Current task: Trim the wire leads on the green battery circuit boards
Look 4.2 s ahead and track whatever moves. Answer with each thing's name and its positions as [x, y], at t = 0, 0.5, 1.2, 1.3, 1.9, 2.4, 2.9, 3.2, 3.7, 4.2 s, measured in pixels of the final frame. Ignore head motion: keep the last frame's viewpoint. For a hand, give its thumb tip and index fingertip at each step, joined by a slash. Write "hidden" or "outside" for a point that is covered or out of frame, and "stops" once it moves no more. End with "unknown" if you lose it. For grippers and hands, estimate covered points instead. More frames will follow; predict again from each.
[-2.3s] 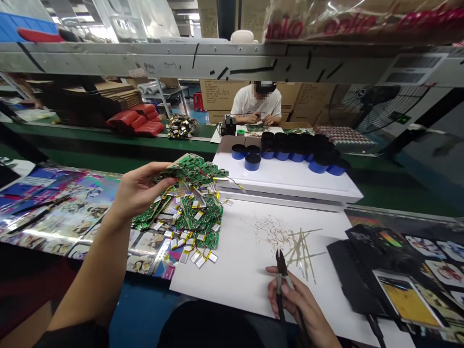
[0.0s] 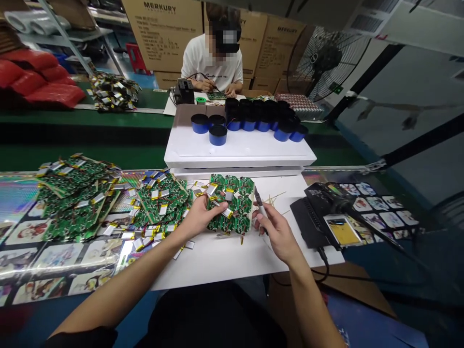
black-handled wire cutters: [260, 206] [257, 211] [251, 225] [250, 226] [249, 238] [290, 239] [284, 240] [293, 239] [269, 233] [270, 247]
green circuit board panel with batteries: [231, 203] [230, 206] [225, 201] [226, 203] [225, 203] [222, 205] [222, 210] [226, 221] [235, 243] [239, 260]
left hand: [230, 202]/[227, 194] [230, 203]/[224, 196] [223, 197]/[218, 192] [224, 198]/[219, 194] [222, 197]/[216, 194] [208, 215]/[222, 195] [220, 213]/[223, 197] [234, 219]/[226, 215] [251, 234]/[241, 235] [254, 242]/[246, 243]
right hand: [257, 213]/[251, 206] [257, 215]/[249, 219] [250, 229]/[243, 232] [250, 230]/[241, 238] [252, 246]/[235, 240] [288, 243]/[285, 233] [295, 254]/[284, 228] [290, 246]/[285, 227] [266, 244]/[257, 220] [271, 255]/[259, 262]

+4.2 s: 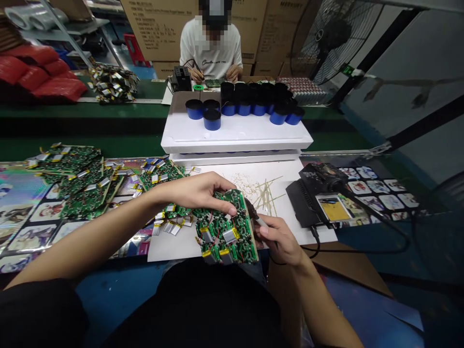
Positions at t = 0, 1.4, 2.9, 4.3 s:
black-handled wire cutters: [257, 220] [254, 250] [274, 203] [204, 198]
green circuit board panel with batteries: [226, 228] [216, 221] [162, 188] [167, 183]
left hand: [239, 212]/[234, 215] [228, 203]/[219, 203] [168, 174]/[169, 163] [183, 231]/[187, 216]
right hand: [258, 226]/[247, 234] [256, 254]/[247, 267] [273, 209]/[274, 192] [186, 196]/[196, 197]

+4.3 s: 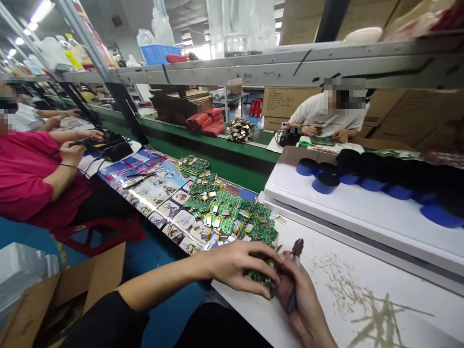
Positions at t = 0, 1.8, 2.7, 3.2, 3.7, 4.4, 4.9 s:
black-handled wire cutters: [295, 264] hidden [383, 327] [400, 326] [360, 299] [376, 301] [380, 304]
green circuit board panel with batteries: [262, 273] hidden [323, 288] [325, 270] stops
green circuit board panel with batteries: hidden [180, 173] [209, 199] stops
left hand: [270, 292]/[277, 276] [179, 163]/[178, 166] unknown

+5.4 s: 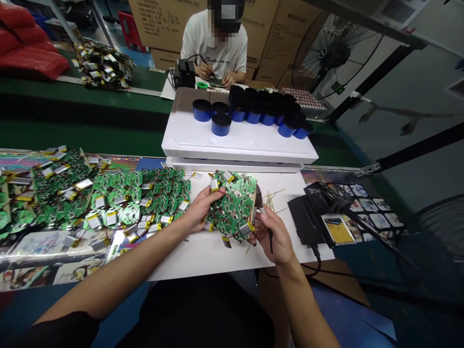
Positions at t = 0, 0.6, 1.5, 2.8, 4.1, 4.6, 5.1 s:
black-handled wire cutters: [260, 211] [258, 220] [255, 231] [309, 220] [263, 221] [257, 217] [255, 225]
green circuit board panel with batteries: [233, 205] [232, 198] [228, 191] [224, 233] [227, 189] [222, 215] [223, 223]
left hand: [228, 191]/[224, 188] [227, 186]/[222, 184] [223, 182]/[219, 180] [239, 291]/[238, 307] [223, 184]/[220, 174] [227, 203]/[220, 196] [229, 203]/[221, 194]
right hand: [259, 211]/[250, 212] [255, 225]/[246, 222] [253, 239]/[245, 227] [301, 235]/[292, 216] [259, 229]/[250, 220] [255, 225]/[248, 214] [255, 229]/[247, 237]

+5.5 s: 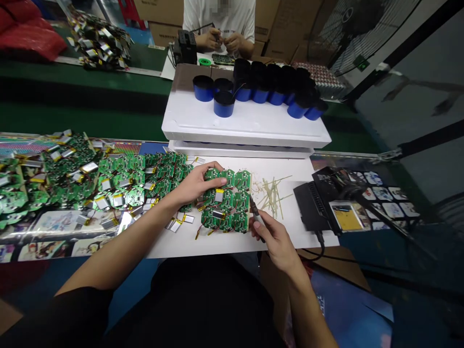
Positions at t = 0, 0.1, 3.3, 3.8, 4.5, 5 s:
black-handled wire cutters: [256, 215] [256, 219] hidden [245, 238] [255, 225] [257, 215]
green circuit board panel with batteries: [226, 200] [227, 200] [166, 178] stops
green circuit board panel with batteries: [70, 162] [70, 162] hidden [80, 146] [150, 200] [223, 208]
right hand: [254, 220]/[246, 218] [254, 224]/[247, 229] unknown

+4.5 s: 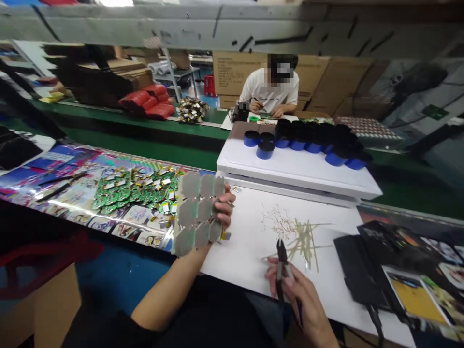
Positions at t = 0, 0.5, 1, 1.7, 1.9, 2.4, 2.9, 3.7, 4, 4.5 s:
black-handled wire cutters: [283, 264] [286, 251] [288, 252] [287, 260] [281, 260] [282, 265] [281, 270] [297, 273] [320, 273] [312, 272]
green circuit board panel with batteries: [199, 212] [254, 236] [255, 240] [256, 251] [250, 233] [250, 232] [254, 237] [249, 222] [254, 232] [252, 238]
left hand: [218, 189]/[228, 189] [248, 227]/[243, 215] [249, 233]/[240, 218] [254, 235]/[246, 218] [249, 227]/[236, 206] [248, 225]/[237, 206] [250, 225]/[240, 209] [246, 219]/[241, 201] [251, 230]/[269, 230] [248, 236]/[249, 226]
right hand: [285, 271]/[269, 259] [285, 264]/[278, 242] [287, 264]/[282, 243] [294, 270]/[273, 273] [280, 272]/[273, 249] [282, 279]/[275, 254] [287, 282]/[265, 284] [301, 285]/[282, 267] [317, 278]/[316, 266] [306, 275]/[305, 261]

